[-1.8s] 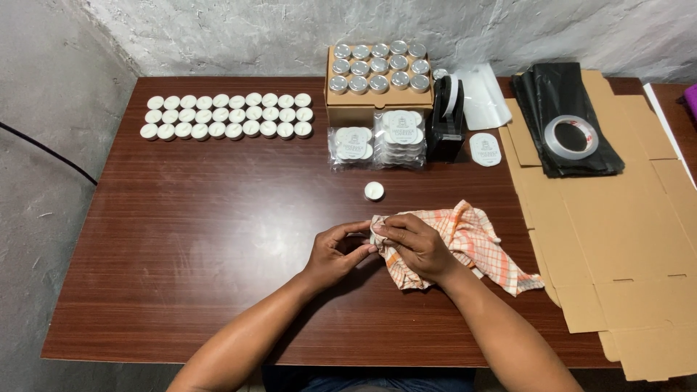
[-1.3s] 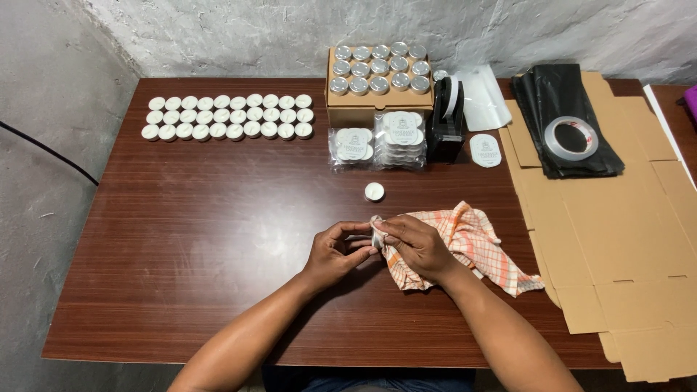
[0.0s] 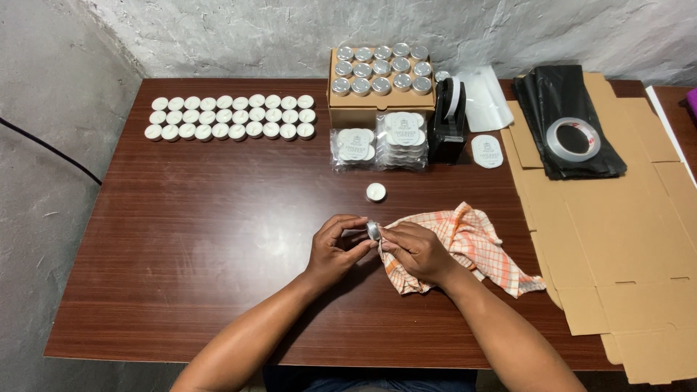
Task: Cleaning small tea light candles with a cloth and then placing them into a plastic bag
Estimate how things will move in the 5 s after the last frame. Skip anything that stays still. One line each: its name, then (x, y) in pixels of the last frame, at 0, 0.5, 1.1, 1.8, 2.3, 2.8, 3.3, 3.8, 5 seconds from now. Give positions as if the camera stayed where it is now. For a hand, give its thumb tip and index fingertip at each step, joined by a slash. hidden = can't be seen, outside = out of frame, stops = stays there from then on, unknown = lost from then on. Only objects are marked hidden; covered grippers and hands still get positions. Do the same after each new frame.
white tea light candle in metal cup: (374, 231) (372, 230) (375, 237) (379, 243) (373, 237) (374, 234) (373, 230) (372, 230) (349, 192)
left hand: (375, 243)/(366, 219) (372, 240)/(365, 217) (375, 249)/(372, 225) (376, 252)/(375, 231) (376, 250)/(372, 224) (375, 245)/(367, 221) (375, 240)/(367, 218) (374, 240)/(370, 216) (353, 202)/(346, 176)
right hand: (382, 244)/(374, 230) (383, 243)/(377, 232) (388, 239)/(377, 231) (388, 239)/(379, 227) (385, 240)/(376, 227) (385, 240)/(377, 231) (384, 242)/(379, 233) (387, 240)/(381, 231) (395, 235)/(392, 229)

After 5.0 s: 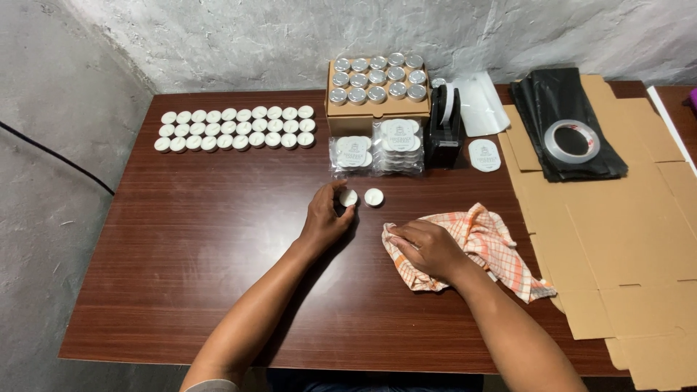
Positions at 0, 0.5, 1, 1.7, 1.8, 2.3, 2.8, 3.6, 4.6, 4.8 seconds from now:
white tea light candle in metal cup: (306, 139) (306, 139) (306, 139) (306, 139) (303, 141) (303, 142) (306, 145) (317, 196) (353, 226) (356, 229)
left hand: (351, 208)/(344, 183) (352, 209)/(344, 188) (321, 195)/(321, 184) (311, 154)/(295, 138) (314, 151)/(296, 137) (313, 147)/(297, 142) (313, 148)/(297, 142) (325, 203)/(312, 189) (359, 237)/(353, 217) (361, 241)/(357, 221)

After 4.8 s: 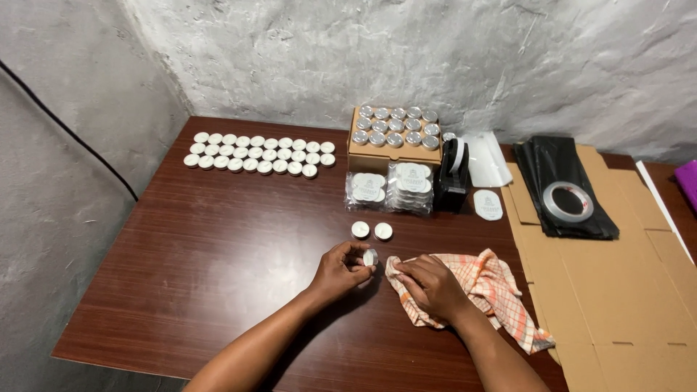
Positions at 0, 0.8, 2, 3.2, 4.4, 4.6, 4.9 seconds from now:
white tea light candle in metal cup: (370, 258) (382, 272) (386, 277) (384, 265) (386, 273) stops
left hand: (373, 270)/(371, 250) (383, 286)/(382, 263) (383, 286)/(385, 258) (384, 278)/(381, 256) (385, 294)/(389, 271) (386, 292)/(384, 264) (387, 289)/(388, 261)

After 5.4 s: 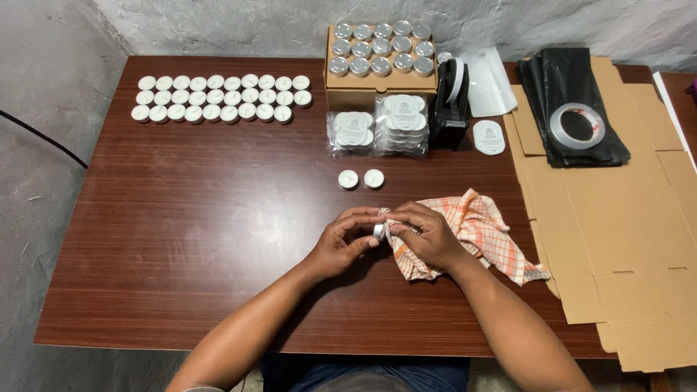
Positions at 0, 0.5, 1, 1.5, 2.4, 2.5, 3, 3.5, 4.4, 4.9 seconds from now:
left hand: (380, 240)/(382, 216) (375, 233)/(377, 208) (373, 229)/(370, 207) (377, 231)/(371, 211) (380, 237)/(378, 211) (379, 239)/(379, 213) (378, 238)/(379, 209) (378, 237)/(381, 210) (372, 229)/(372, 208) (375, 229)/(369, 211)

